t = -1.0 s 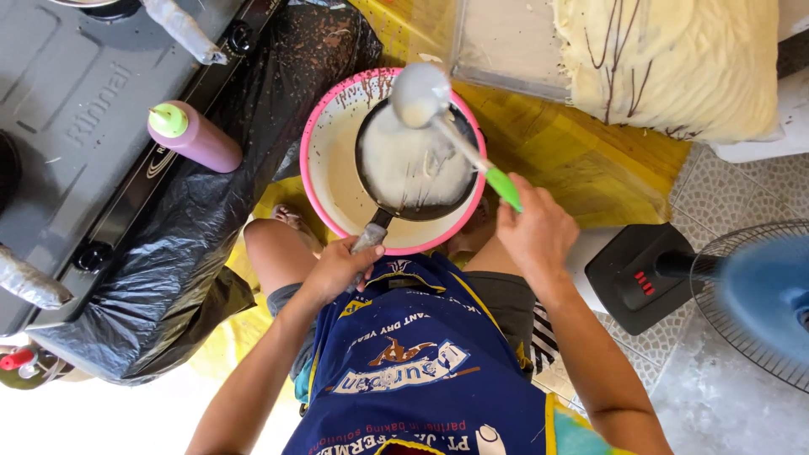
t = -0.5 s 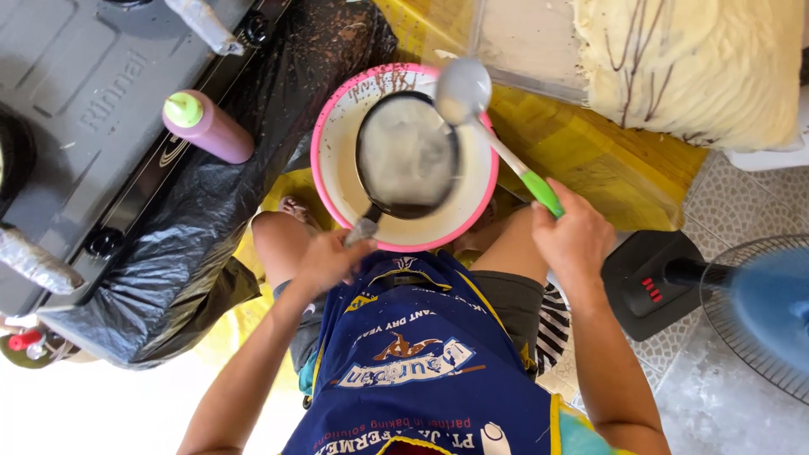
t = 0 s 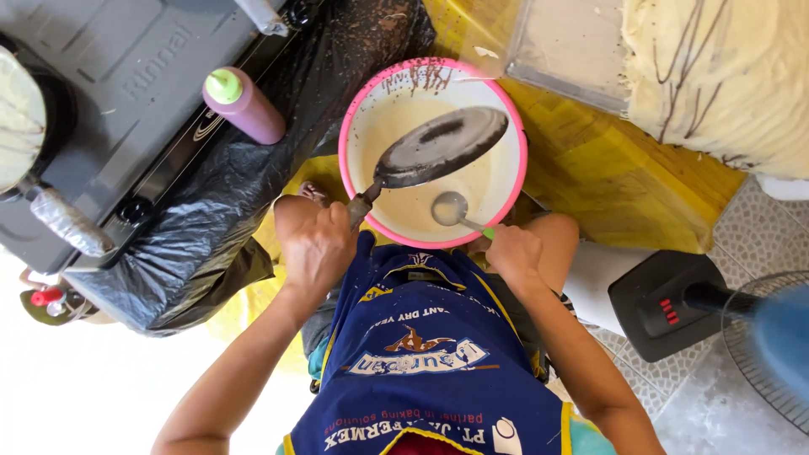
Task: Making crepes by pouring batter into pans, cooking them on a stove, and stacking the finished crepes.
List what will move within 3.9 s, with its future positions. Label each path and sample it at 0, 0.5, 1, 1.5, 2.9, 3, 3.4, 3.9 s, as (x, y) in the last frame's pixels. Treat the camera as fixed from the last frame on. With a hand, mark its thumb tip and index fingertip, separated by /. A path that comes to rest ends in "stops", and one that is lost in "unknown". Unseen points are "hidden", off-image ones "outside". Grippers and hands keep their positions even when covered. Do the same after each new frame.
metal ladle with green handle: (468, 222) (469, 227) (484, 234) (484, 234) (484, 234) (484, 234) (484, 234) hidden
small black crepe pan with wrapped handle: (440, 147) (419, 149) (399, 157) outside outside stops
small black crepe pan with wrapped handle: (259, 13) (259, 13) (259, 13) outside outside outside outside (72, 55)
left hand: (354, 217)/(339, 225) (357, 220)/(342, 226) (391, 233)/(390, 251) (278, 4)/(295, 34) (355, 190)/(376, 202) (355, 216)/(370, 224) (327, 255)/(308, 240) (185, 311)/(185, 313)
right hand: (489, 246)/(495, 243) (477, 245)/(487, 232) (276, 6)/outside outside (760, 135)/(806, 77) (753, 119)/outside (457, 79)/(455, 108) (186, 134)/(184, 154)

